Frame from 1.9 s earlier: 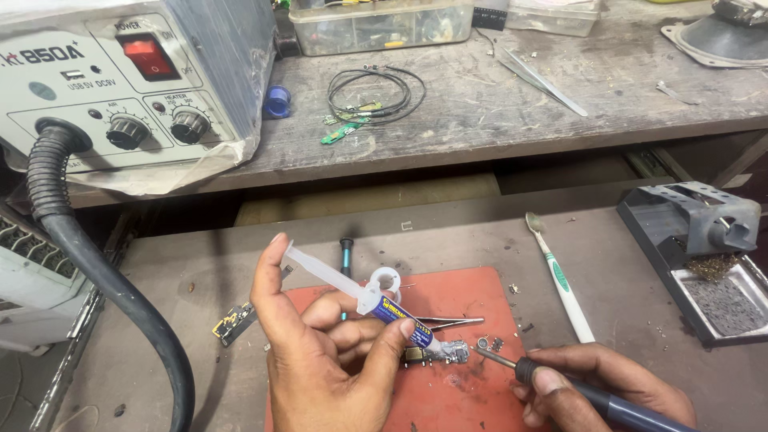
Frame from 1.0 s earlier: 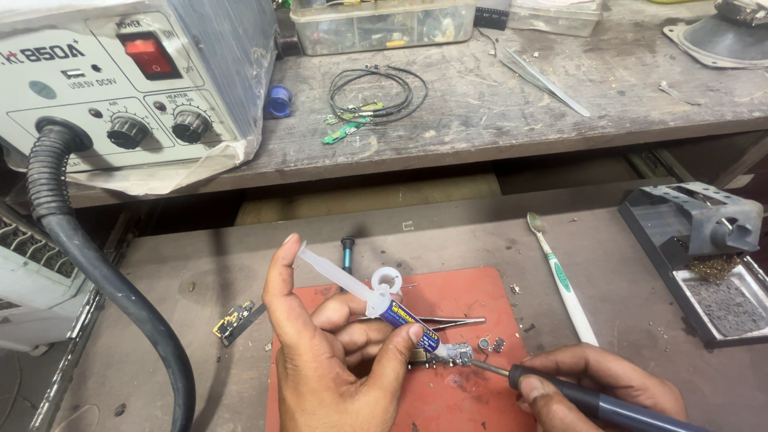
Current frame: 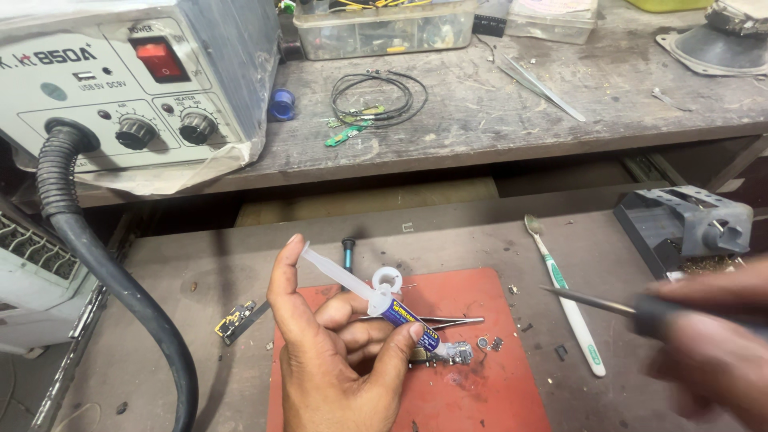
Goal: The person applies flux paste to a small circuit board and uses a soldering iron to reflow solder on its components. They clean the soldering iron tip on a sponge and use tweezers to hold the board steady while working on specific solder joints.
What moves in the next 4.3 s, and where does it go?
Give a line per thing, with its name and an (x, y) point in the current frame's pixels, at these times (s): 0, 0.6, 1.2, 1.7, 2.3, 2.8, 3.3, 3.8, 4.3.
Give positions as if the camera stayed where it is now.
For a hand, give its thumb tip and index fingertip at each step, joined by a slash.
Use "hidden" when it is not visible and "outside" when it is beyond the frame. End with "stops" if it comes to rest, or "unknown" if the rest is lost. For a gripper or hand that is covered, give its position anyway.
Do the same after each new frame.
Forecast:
flux paste syringe: (379, 304) (378, 304) (380, 303) (376, 304) (376, 303) (445, 233) (507, 275) (445, 292) (445, 292)
blue-handled soldering iron: (714, 329) (590, 371) (567, 405) (570, 404) (574, 398) (598, 391) (611, 378) outside outside
left hand: (405, 324)/(290, 240) (403, 326)/(286, 244) (406, 329)/(290, 246) (403, 326)/(281, 246) (403, 327)/(284, 240) (438, 271)/(430, 194) (459, 283)/(478, 284) (612, 275)/(628, 226) (644, 222)/(666, 213)
right hand: (663, 311)/(670, 282) (530, 372)/(538, 342) (511, 394)/(523, 375) (516, 392)/(528, 374) (520, 387)/(532, 368) (546, 376)/(556, 359) (551, 362)/(561, 342) (716, 330)/(710, 309) (701, 281)/(704, 263)

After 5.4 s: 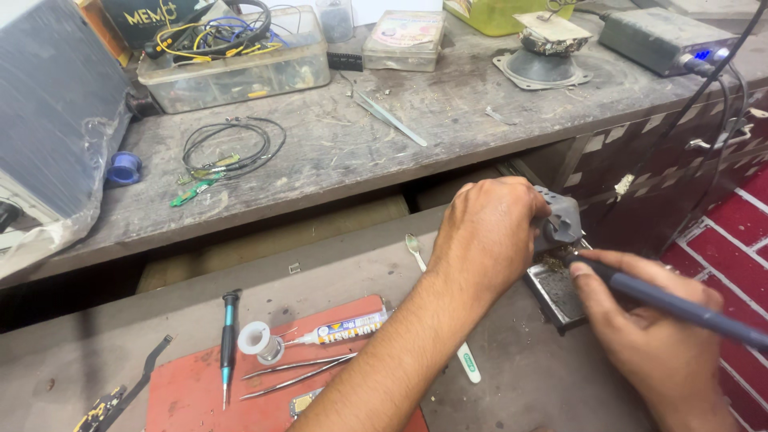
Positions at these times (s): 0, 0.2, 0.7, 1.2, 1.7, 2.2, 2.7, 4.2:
blue-handled soldering iron: (642, 292) (641, 278) (638, 279) (646, 284) (657, 289) (650, 287) (653, 287) (690, 339)
left hand: (529, 225)/(544, 212) (524, 225)/(542, 212) (528, 223)/(543, 209) (533, 229)/(546, 208) (534, 231)/(550, 207) (536, 232)/(549, 208) (536, 230)/(550, 210) (524, 213)/(553, 192)
right hand: (582, 270)/(589, 251) (584, 267)/(582, 251) (583, 272)/(583, 255) (592, 272)/(590, 256) (588, 272)/(583, 260) (587, 269)/(584, 259) (586, 272)/(584, 258) (626, 305)/(612, 287)

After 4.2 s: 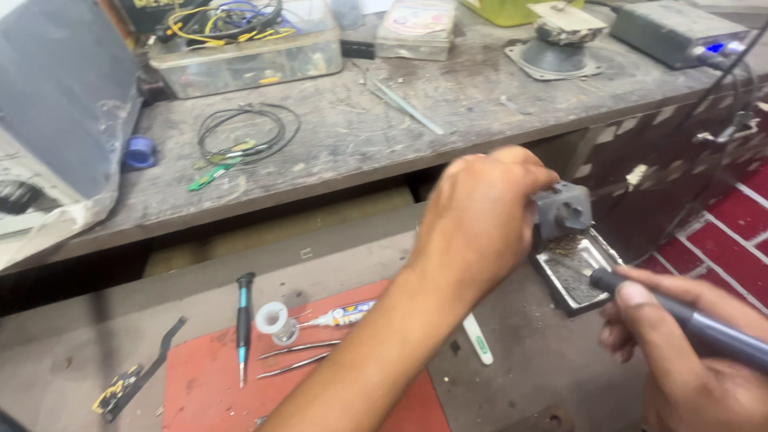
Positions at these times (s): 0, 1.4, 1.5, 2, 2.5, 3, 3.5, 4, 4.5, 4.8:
blue-handled soldering iron: (690, 322) (554, 336) (555, 336) (556, 338) stops
white solder wire spool: (277, 323) (339, 338) (367, 347) (377, 339) (380, 339) (380, 341) (379, 341) (382, 340) (384, 340) (366, 337)
left hand: (528, 196)/(558, 175) (338, 349)/(339, 312) (363, 363)/(365, 320) (371, 362)/(367, 322) (375, 361)/(366, 321) (376, 364)/(369, 323) (375, 367)/(368, 325) (382, 364)/(371, 325) (378, 364)/(374, 322) (367, 357)/(356, 321)
right hand: (627, 289)/(613, 272) (516, 331)/(491, 326) (514, 331)/(490, 326) (513, 331)/(489, 326) (511, 332)/(491, 325) (510, 335)/(490, 326) stops

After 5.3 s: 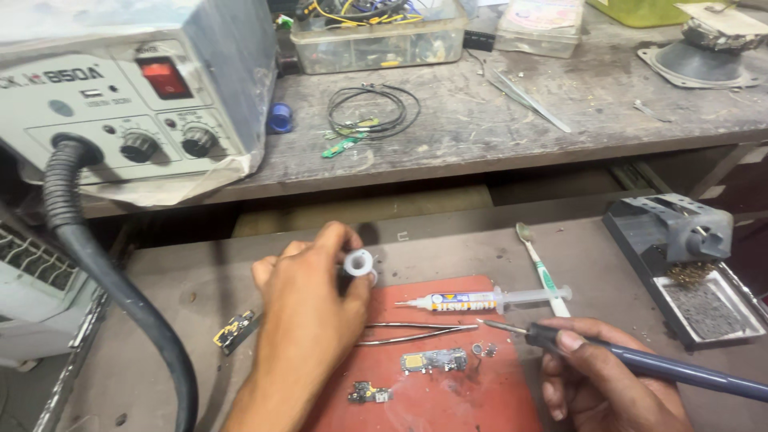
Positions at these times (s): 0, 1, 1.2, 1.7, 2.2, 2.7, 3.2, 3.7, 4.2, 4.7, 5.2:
blue-handled soldering iron: (624, 359) (617, 388) (583, 410) (566, 427) (549, 430) outside outside outside outside stops
dark metal tweezers: (415, 331) (415, 331) (417, 326) (406, 343) (408, 374) (406, 385) stops
left hand: (364, 276)/(356, 244) (383, 345)/(402, 331) (388, 342)/(401, 310) (415, 364)/(420, 339) (425, 384)/(417, 362) (428, 388)/(421, 371) stops
right hand: (571, 341)/(550, 330) (564, 378)/(566, 356) (530, 388)/(534, 368) (528, 412)/(546, 395) (524, 421)/(543, 398) (529, 409)/outside (529, 406)/outside (527, 408)/outside (527, 408)/outside (518, 418)/(518, 431) (517, 412)/outside

